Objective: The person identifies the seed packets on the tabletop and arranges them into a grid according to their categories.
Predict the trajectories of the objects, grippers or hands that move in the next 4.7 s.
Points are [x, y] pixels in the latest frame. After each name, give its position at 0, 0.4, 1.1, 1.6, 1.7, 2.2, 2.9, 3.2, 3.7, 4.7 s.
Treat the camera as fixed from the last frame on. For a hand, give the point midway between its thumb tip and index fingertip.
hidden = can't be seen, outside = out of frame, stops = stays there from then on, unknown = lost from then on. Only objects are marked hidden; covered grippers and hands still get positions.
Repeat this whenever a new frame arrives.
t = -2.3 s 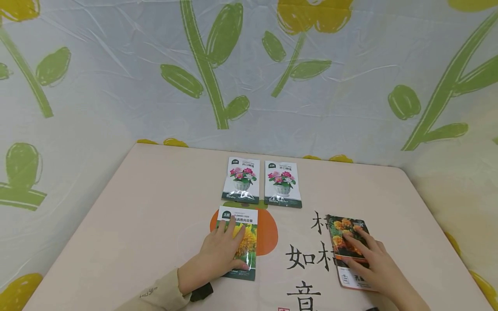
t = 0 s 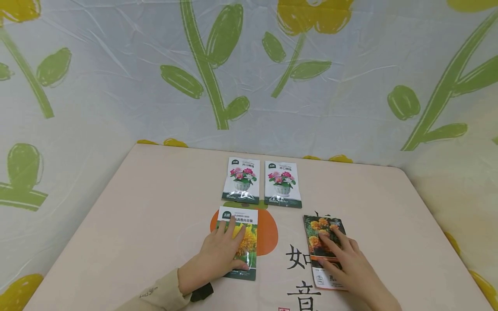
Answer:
orange marigold seed packet: [328, 251] [324, 252] [316, 252] [310, 251] [309, 251] [302, 250] [296, 250] stops
right hand: [325, 247] [321, 247] [314, 247] [308, 245] [307, 245] [299, 246] [292, 245] [290, 245] [289, 244] [294, 249]

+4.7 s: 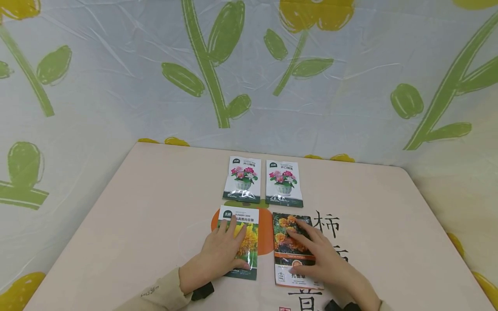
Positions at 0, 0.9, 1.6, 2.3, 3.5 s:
right hand: [295, 249] [293, 248] [288, 247] [288, 247] [303, 230]

